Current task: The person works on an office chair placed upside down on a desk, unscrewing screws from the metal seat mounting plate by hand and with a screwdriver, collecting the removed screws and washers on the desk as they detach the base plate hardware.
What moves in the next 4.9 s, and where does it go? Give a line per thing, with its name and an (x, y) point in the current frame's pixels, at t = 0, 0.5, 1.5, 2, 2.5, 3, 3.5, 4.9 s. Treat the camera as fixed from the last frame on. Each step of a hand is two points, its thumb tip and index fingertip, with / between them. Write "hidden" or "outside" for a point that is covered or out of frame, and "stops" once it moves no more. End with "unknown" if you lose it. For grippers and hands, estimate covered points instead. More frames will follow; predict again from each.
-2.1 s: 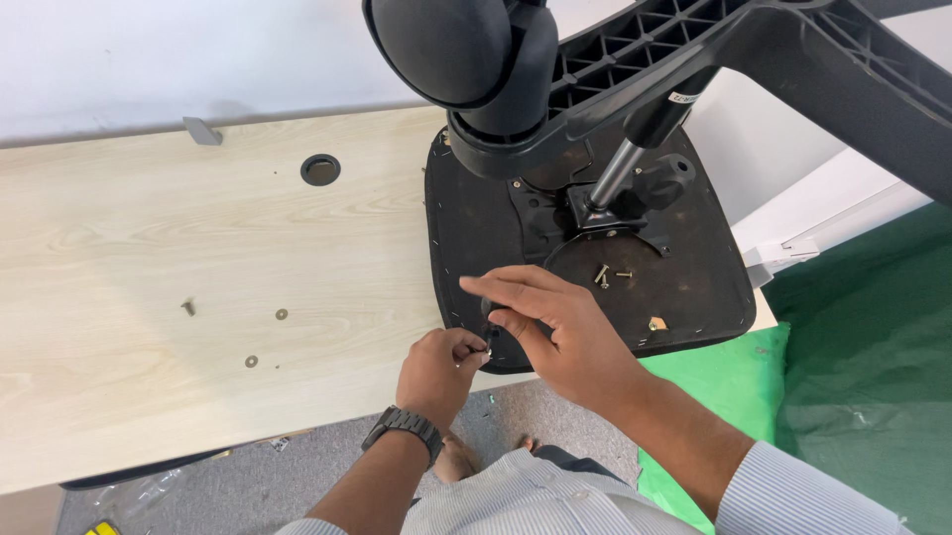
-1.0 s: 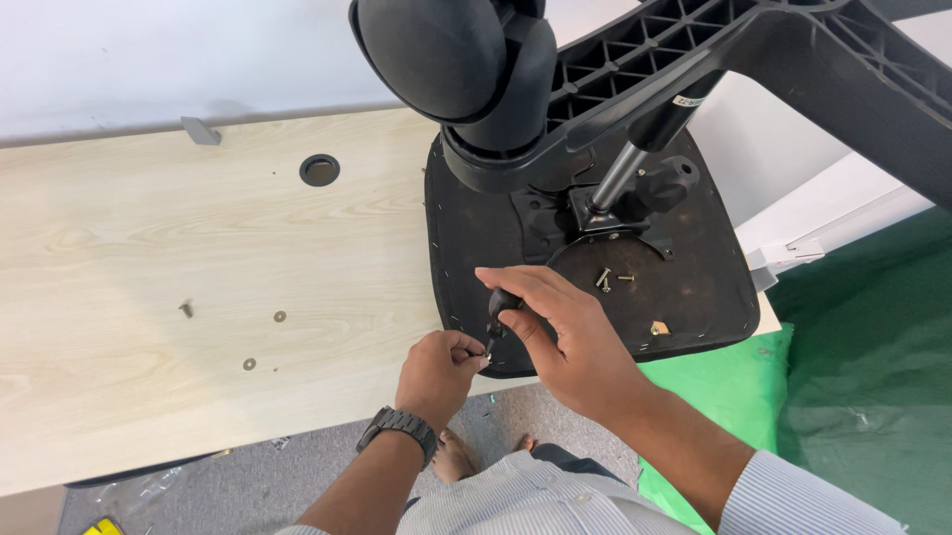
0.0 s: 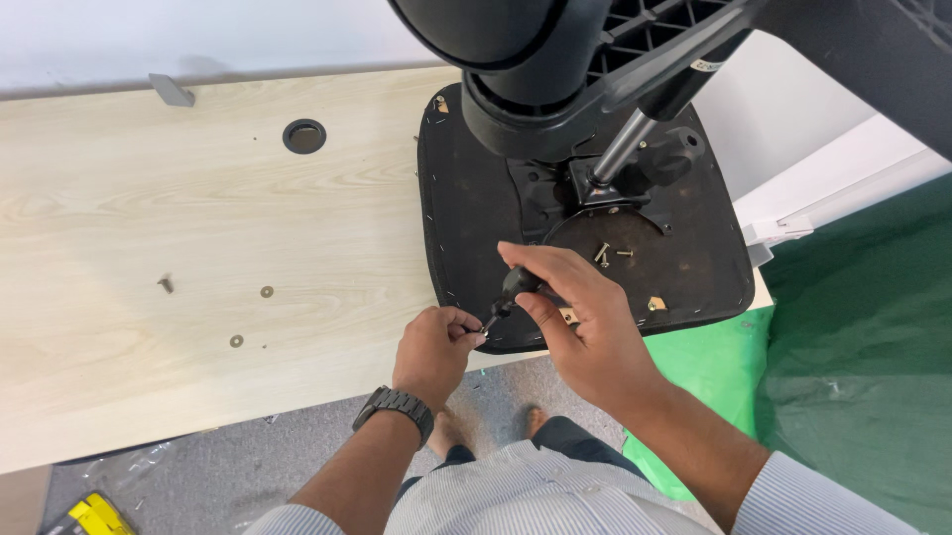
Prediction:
black-handled screwdriver: (509, 297) (514, 306) (504, 307) (501, 317) (507, 316) (513, 308) (506, 312) (527, 307)
right hand: (521, 300)/(504, 253) (526, 310)/(503, 269) (518, 323)/(488, 297) (511, 321)/(484, 301) (518, 321)/(495, 297) (516, 316)/(498, 286) (513, 324)/(492, 297) (541, 314)/(514, 285)

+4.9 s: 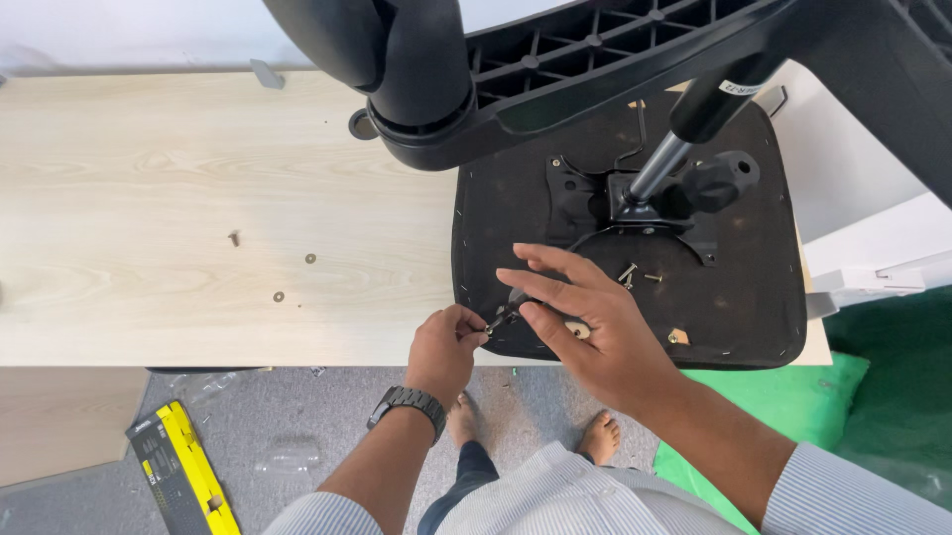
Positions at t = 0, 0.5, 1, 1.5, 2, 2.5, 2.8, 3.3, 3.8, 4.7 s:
right hand: (527, 313)/(503, 282) (538, 308)/(519, 269) (527, 314)/(518, 275) (529, 320)/(516, 278) (524, 318)/(510, 278) (510, 319)/(508, 274) (532, 316)/(519, 274) (524, 329)/(502, 296) (528, 310)/(511, 271) (516, 328)/(500, 288)

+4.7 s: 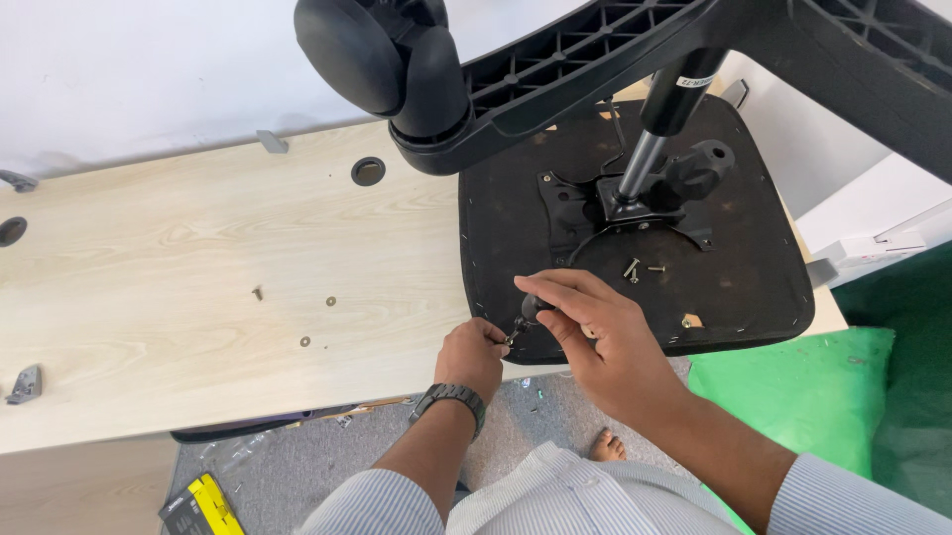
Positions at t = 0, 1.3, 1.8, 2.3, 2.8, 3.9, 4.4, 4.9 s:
right hand: (542, 321)/(521, 287) (530, 304)/(517, 273) (522, 310)/(509, 286) (526, 312)/(509, 286) (529, 308)/(514, 279) (539, 299)/(518, 277) (544, 298)/(525, 265) (543, 294)/(521, 267)

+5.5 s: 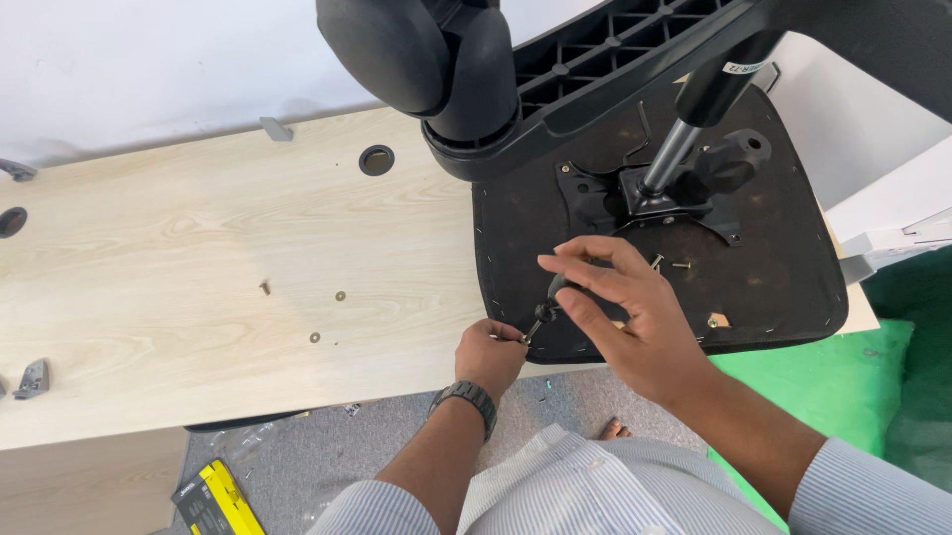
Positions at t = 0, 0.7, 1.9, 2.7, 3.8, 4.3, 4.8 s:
right hand: (564, 298)/(546, 267) (556, 299)/(540, 269) (539, 315)/(532, 278) (562, 302)/(540, 267) (548, 327)/(532, 291) (542, 331)/(527, 302) (555, 314)/(539, 280)

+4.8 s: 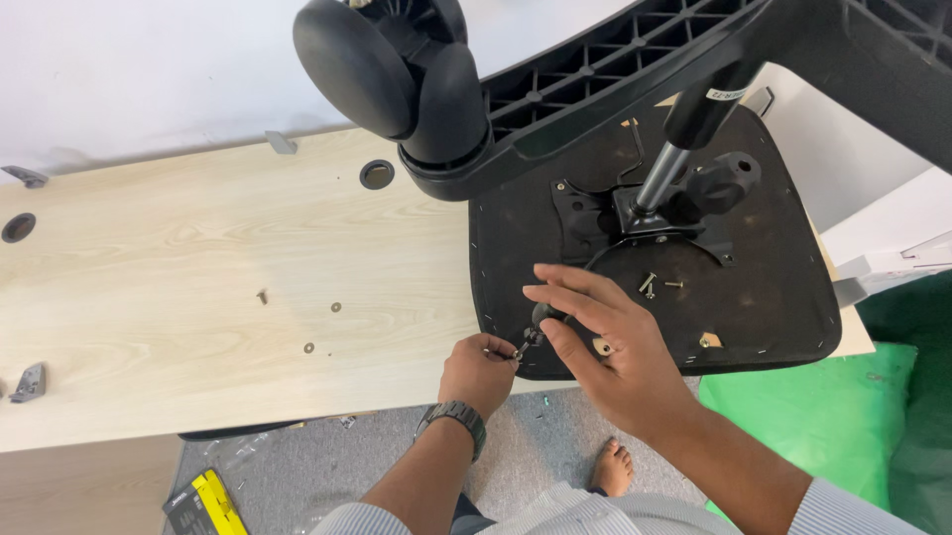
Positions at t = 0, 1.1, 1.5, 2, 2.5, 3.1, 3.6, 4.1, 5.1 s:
left hand: (512, 364)/(513, 359) (511, 364)/(511, 356) (514, 364)/(511, 355) (514, 364)/(513, 356) (513, 364)/(509, 356) (510, 361)/(509, 353) (512, 360)/(508, 353) (511, 365)/(509, 357) (437, 293)/(465, 311)

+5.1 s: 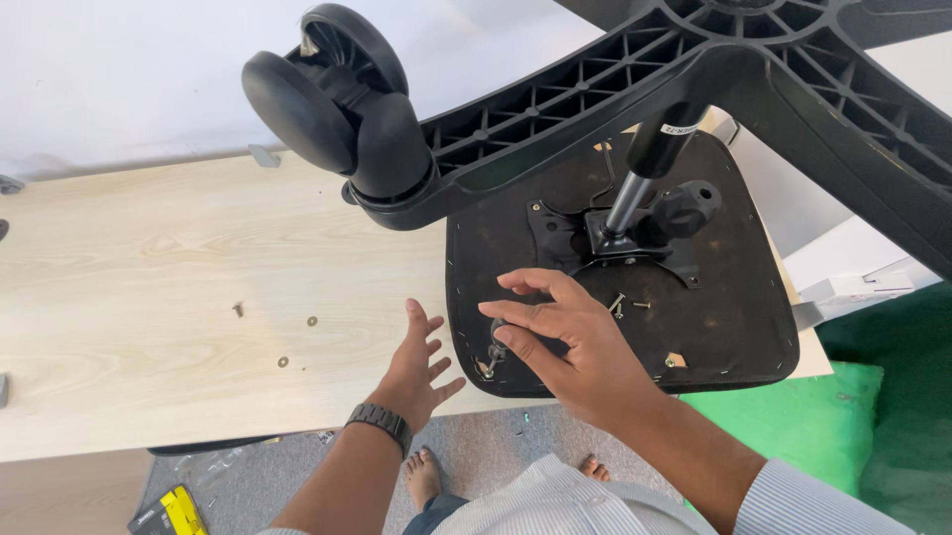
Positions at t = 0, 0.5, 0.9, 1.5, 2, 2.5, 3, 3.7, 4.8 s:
black-handled screwdriver: (498, 340) (498, 342) (503, 333) (502, 332) (502, 330) (505, 333) (503, 334) (507, 328) (503, 316)
left hand: (410, 305)/(440, 323) (461, 300)/(473, 322) (463, 320)/(469, 309) (461, 364)/(462, 311) (494, 389)/(465, 305) (496, 389)/(467, 309) (496, 386)/(464, 308) (491, 377)/(468, 309) (518, 343)/(502, 280)
right hand: (502, 334)/(484, 309) (500, 340)/(487, 313) (516, 333)/(491, 296) (515, 331)/(492, 297) (515, 327)/(489, 287) (520, 337)/(498, 300) (514, 340)/(492, 303) (522, 324)/(506, 287) (496, 323)/(509, 302)

